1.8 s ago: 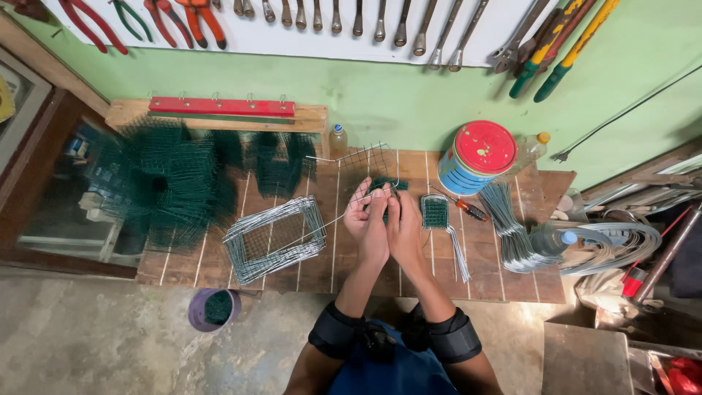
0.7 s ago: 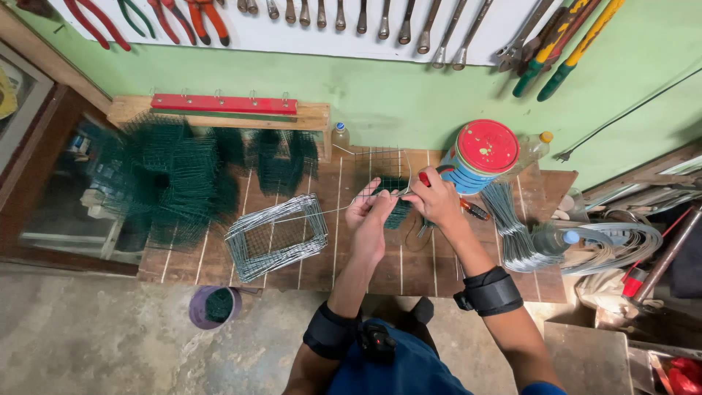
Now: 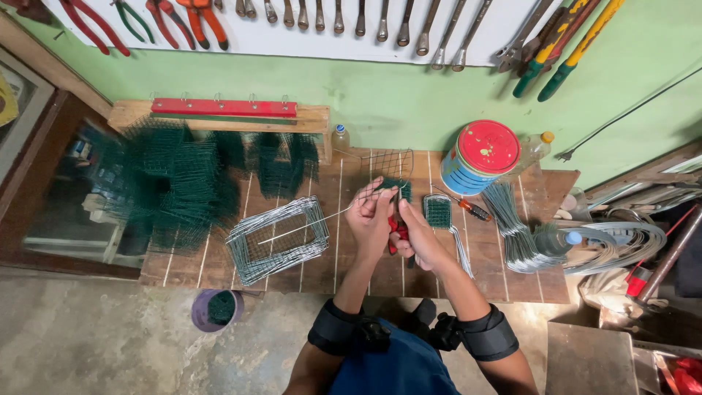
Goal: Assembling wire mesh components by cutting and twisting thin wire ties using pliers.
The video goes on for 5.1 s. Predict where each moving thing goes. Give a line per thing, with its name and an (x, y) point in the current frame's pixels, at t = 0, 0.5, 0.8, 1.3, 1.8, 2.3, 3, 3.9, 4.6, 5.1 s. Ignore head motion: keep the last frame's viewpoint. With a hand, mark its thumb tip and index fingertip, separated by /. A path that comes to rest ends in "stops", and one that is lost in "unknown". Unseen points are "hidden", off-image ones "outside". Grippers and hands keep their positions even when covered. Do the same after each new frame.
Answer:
wire mesh panel with bent silver wire frame: (385, 173) (388, 178) (390, 180) (390, 176) (400, 192) (392, 184) (386, 175) (391, 178) (395, 176) (389, 173)
red-handled pliers: (397, 225) (396, 226) (397, 226) (397, 227) (403, 229) (399, 230) (401, 225) (406, 228) (426, 209) (428, 210)
right hand: (404, 201)/(390, 214) (402, 200)/(393, 226) (405, 198)/(393, 223) (406, 202)/(393, 220) (409, 200)/(398, 232) (406, 204)/(394, 221) (405, 205)/(393, 219) (407, 205)/(402, 219) (409, 199)/(405, 197) (409, 200)/(409, 198)

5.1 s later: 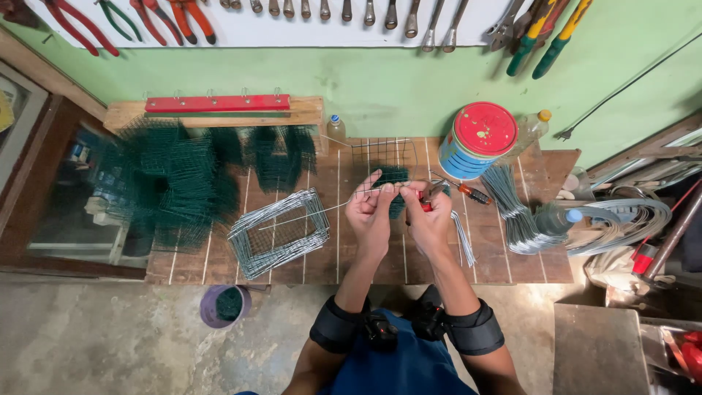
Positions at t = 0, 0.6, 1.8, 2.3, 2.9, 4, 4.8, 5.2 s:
wire mesh panel with bent silver wire frame: (384, 165) (377, 162) (384, 172) (386, 168) (389, 164) (404, 164) (419, 170) (435, 180)
red-handled pliers: (424, 201) (410, 199) (403, 204) (410, 195) (416, 194) (437, 183) (463, 188) (477, 179)
left hand: (389, 188)/(378, 169) (384, 185)/(384, 180) (389, 190)/(382, 175) (390, 191)/(380, 170) (394, 191)/(393, 183) (403, 190)/(400, 170) (406, 191)/(404, 191) (413, 200)/(410, 195)
right hand: (405, 191)/(405, 189) (412, 194)/(409, 195) (406, 194)/(400, 205) (408, 193)/(410, 196) (410, 193)/(415, 194) (416, 193)/(433, 189) (453, 180)/(448, 178) (467, 166)/(461, 166)

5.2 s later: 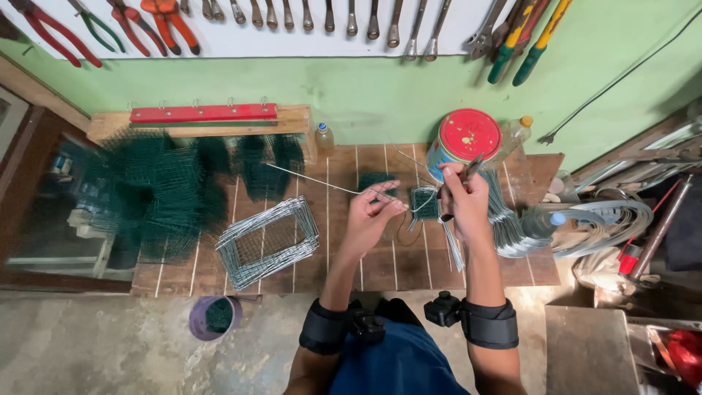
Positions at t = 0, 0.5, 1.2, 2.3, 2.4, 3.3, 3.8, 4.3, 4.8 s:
wire mesh panel with bent silver wire frame: (418, 184) (418, 175) (406, 165) (415, 153) (417, 152) (420, 149) (432, 155) (428, 165) (425, 171)
left hand: (397, 204)/(395, 200) (397, 192)/(394, 186) (411, 181)/(387, 159) (422, 186)/(419, 173) (420, 185)/(418, 173) (431, 184)/(425, 168) (439, 182)/(437, 171) (438, 186)/(435, 173) (438, 190)/(434, 175)
right hand: (448, 170)/(443, 171) (450, 177)/(448, 186) (445, 190)/(434, 176) (451, 193)/(442, 178) (448, 194)/(439, 177) (442, 179)/(452, 173) (449, 180)/(454, 183) stops

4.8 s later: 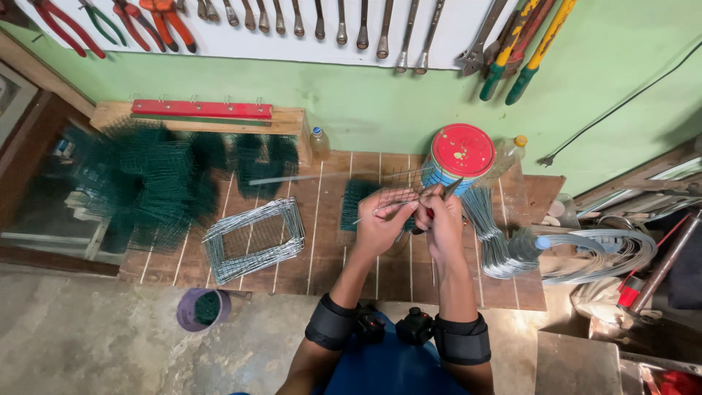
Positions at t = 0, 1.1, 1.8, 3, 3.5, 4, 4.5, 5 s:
wire mesh panel with bent silver wire frame: (401, 185) (384, 178) (378, 176) (379, 180) (382, 180) (385, 189) (393, 194) (396, 185)
red-handled pliers: (442, 199) (409, 213) (408, 204) (418, 203) (419, 205) (420, 210) (424, 211) (430, 212)
left hand: (413, 205)/(410, 190) (403, 194)/(395, 186) (392, 194)/(385, 187) (399, 203)/(390, 195) (400, 205)/(392, 196) (404, 209)/(394, 207) (411, 211)/(410, 204) (417, 209)/(407, 204)
right hand: (426, 196)/(429, 201) (418, 201)/(409, 224) (406, 201)/(407, 206) (410, 204)/(411, 188) (410, 203)/(417, 200) (413, 208)/(419, 211) (423, 212)/(422, 219) (429, 215)/(427, 216)

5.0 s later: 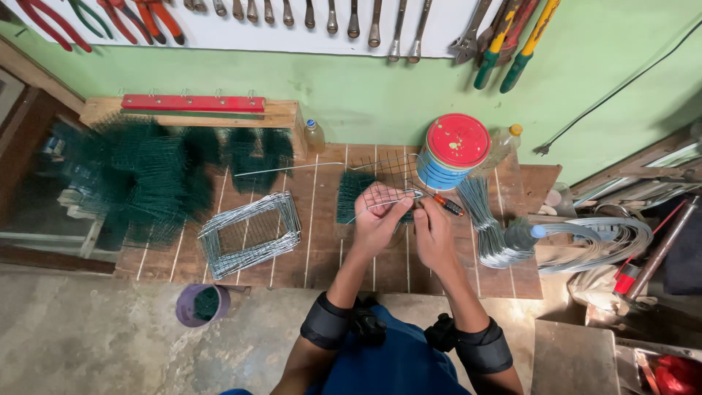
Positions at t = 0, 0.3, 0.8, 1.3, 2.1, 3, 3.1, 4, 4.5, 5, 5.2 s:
wire mesh panel with bent silver wire frame: (385, 178) (391, 180) (376, 165) (400, 179) (411, 215) (374, 155) (375, 154) (367, 158) (361, 158) (362, 158) (368, 157)
red-handled pliers: (419, 204) (420, 207) (411, 198) (465, 184) (457, 197) (442, 184) stops
left hand: (406, 201)/(396, 197) (411, 200)/(403, 195) (396, 186)/(384, 176) (413, 206)/(404, 194) (379, 225)/(377, 213) (401, 183)/(401, 161) (403, 183)/(400, 159) (395, 179)/(391, 164) (392, 179)/(383, 163) (393, 185)/(387, 164) (393, 183)/(390, 164)
right hand: (418, 207)/(416, 208) (425, 203)/(411, 208) (414, 197)/(413, 213) (462, 176)/(450, 183) (440, 192)/(435, 199) (422, 178)/(418, 184) stops

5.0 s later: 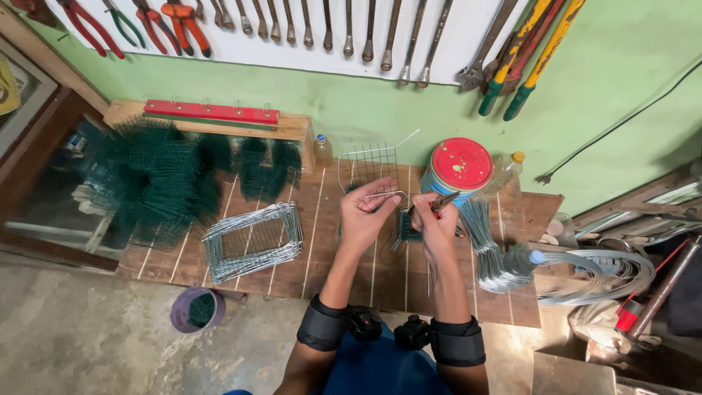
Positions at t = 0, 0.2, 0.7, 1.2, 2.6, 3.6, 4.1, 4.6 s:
wire mesh panel with bent silver wire frame: (369, 171) (374, 171) (377, 173) (382, 180) (359, 191) (370, 192) (375, 197) (379, 197)
red-handled pliers: (440, 204) (442, 205) (437, 217) (438, 222) (405, 230) (397, 237) (398, 243) (400, 234)
left hand: (396, 199)/(391, 179) (396, 197)/(394, 178) (399, 198)/(397, 181) (404, 204)/(401, 186) (387, 208)/(383, 194) (391, 210)/(390, 198) (388, 208)/(390, 202) (380, 203)/(388, 197)
right hand: (418, 198)/(416, 202) (422, 198)/(419, 204) (413, 210)/(417, 203) (414, 208)/(422, 206) (410, 225)/(398, 237) (404, 215)/(395, 239) (403, 212)/(397, 238) (399, 202)/(397, 230)

